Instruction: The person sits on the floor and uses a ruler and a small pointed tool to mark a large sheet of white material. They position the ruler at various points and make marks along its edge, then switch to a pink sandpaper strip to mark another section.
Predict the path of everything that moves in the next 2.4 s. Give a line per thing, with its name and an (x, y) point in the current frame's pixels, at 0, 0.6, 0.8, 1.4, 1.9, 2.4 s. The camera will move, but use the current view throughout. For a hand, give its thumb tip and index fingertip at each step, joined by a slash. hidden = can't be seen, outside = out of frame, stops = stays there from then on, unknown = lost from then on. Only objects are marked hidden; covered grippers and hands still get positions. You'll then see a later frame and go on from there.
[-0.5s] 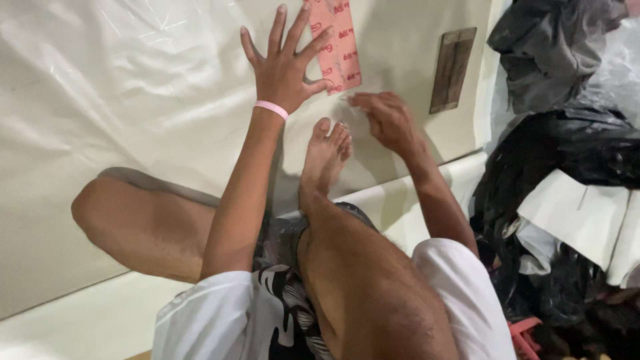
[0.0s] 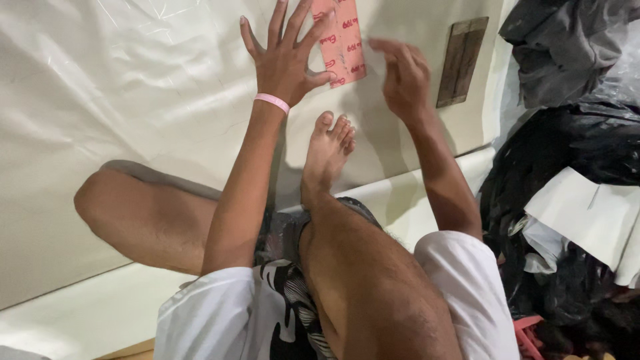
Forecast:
pink sandpaper strip: (341, 35) (351, 16) (370, 14) (369, 10) (378, 16) (371, 9)
small thin pointed tool: (381, 46) (417, 50) (423, 59) (423, 68) (430, 73) (429, 66)
left hand: (332, 82)/(325, 15) (344, 79)/(345, 14) (359, 74)/(366, 8) (359, 73)/(367, 10) (365, 79)/(370, 16) (360, 74)/(366, 5)
right hand: (389, 53)/(376, 43) (427, 57)/(411, 49) (439, 61)/(422, 51) (439, 66)/(420, 60) (444, 74)/(427, 69) (445, 64)/(425, 59)

